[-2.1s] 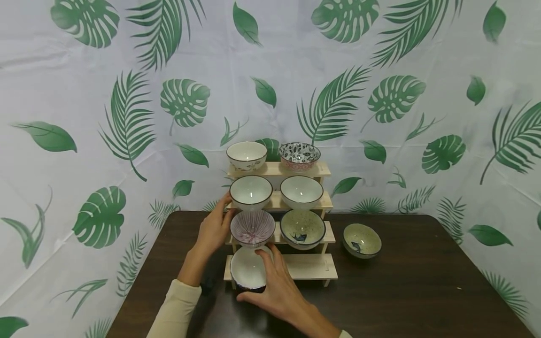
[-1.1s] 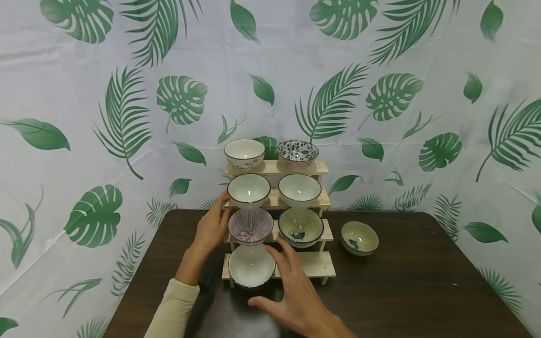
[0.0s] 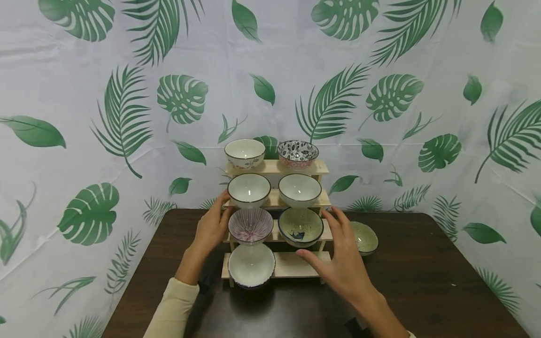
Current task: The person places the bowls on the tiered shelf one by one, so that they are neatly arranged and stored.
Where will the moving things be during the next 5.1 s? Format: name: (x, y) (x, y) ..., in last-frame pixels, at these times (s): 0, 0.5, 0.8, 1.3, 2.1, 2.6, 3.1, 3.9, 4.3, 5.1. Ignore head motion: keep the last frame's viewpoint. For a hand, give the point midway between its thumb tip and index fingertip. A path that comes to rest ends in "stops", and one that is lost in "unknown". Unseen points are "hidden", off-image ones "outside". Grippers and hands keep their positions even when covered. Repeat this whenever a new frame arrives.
olive green bowl with blue fish design: (361, 238) (361, 238) (361, 238) (361, 238) (361, 238) (361, 238) (359, 239) (359, 238) (358, 238) (358, 224)
right hand: (312, 231) (330, 222) (338, 220) (348, 219) (355, 227) (358, 232) (358, 236) (359, 236) (361, 235) (364, 219)

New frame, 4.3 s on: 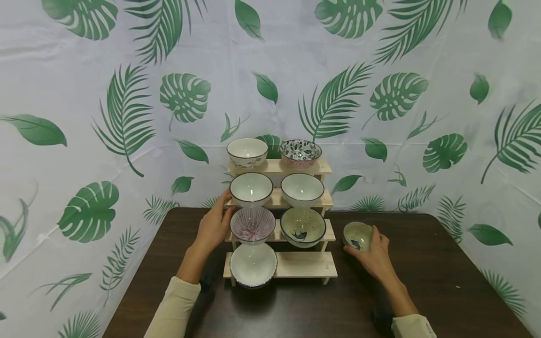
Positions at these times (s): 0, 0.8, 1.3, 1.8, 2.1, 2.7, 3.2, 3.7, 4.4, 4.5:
olive green bowl with blue fish design: (361, 238) (360, 224) (358, 217) (358, 209) (357, 204) (353, 197) (349, 195) (345, 194) (334, 199) (331, 201)
right hand: (363, 235) (367, 219) (365, 211) (364, 204) (363, 198) (358, 192) (355, 191) (351, 191) (339, 195) (336, 197)

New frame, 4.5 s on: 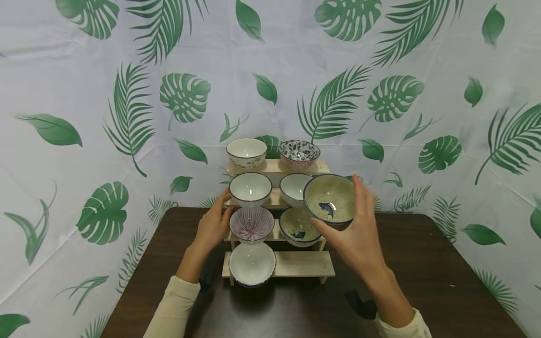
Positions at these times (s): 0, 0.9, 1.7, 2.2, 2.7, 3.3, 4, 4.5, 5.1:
olive green bowl with blue fish design: (330, 200) (318, 216) (315, 236) (309, 248) (305, 258) (301, 264) (299, 278) (303, 282) (306, 283)
right hand: (334, 197) (322, 212) (318, 232) (313, 245) (308, 254) (304, 262) (302, 275) (304, 280) (307, 281)

